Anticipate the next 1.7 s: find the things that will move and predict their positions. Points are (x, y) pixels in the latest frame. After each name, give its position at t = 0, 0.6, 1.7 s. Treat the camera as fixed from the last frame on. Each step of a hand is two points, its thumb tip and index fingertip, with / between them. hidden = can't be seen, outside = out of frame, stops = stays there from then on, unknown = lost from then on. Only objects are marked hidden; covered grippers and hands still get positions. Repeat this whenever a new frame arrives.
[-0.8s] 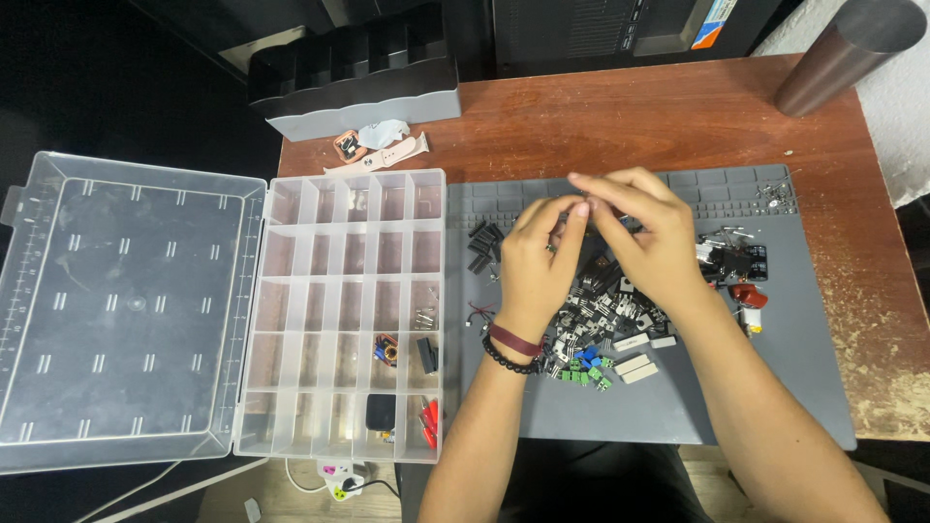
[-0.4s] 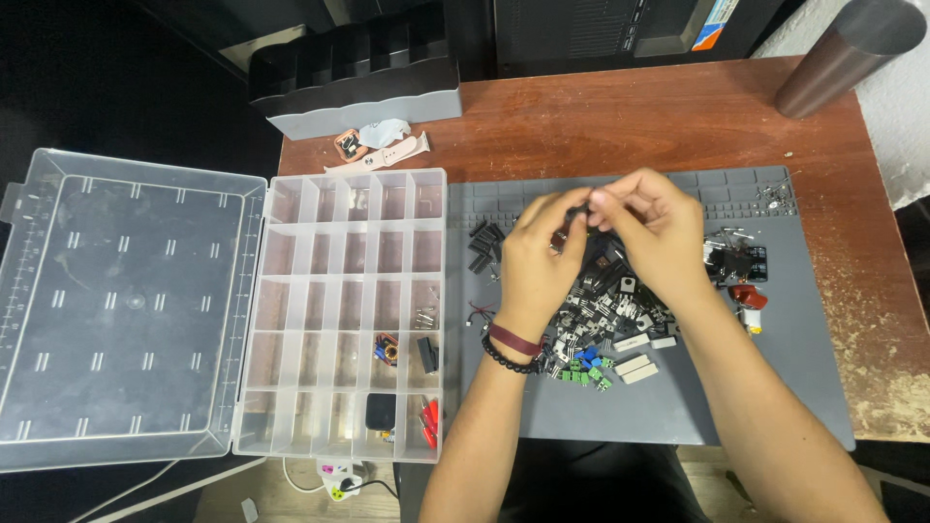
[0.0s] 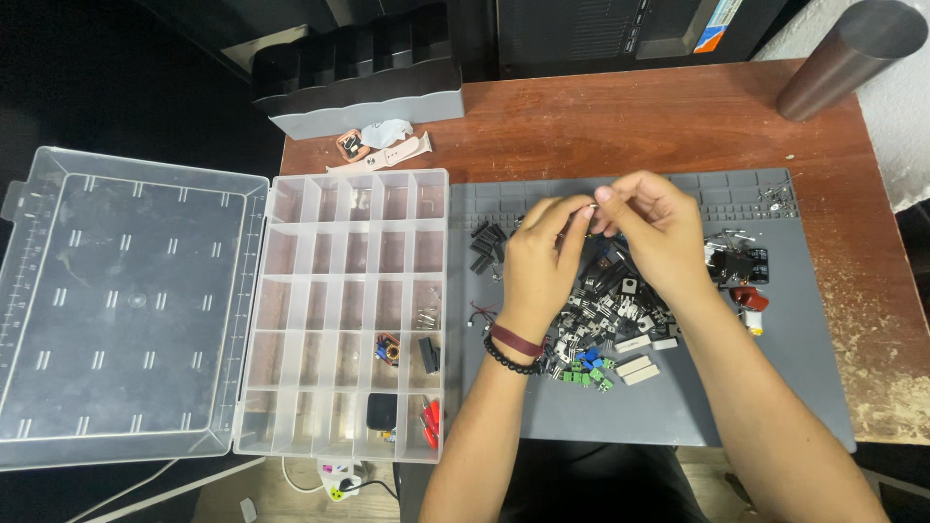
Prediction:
left hand: (586, 212)/(594, 201) (580, 208)/(583, 197) (587, 214)/(575, 208)
right hand: (597, 190)/(599, 202) (591, 202)/(580, 190) (594, 197)/(586, 217)

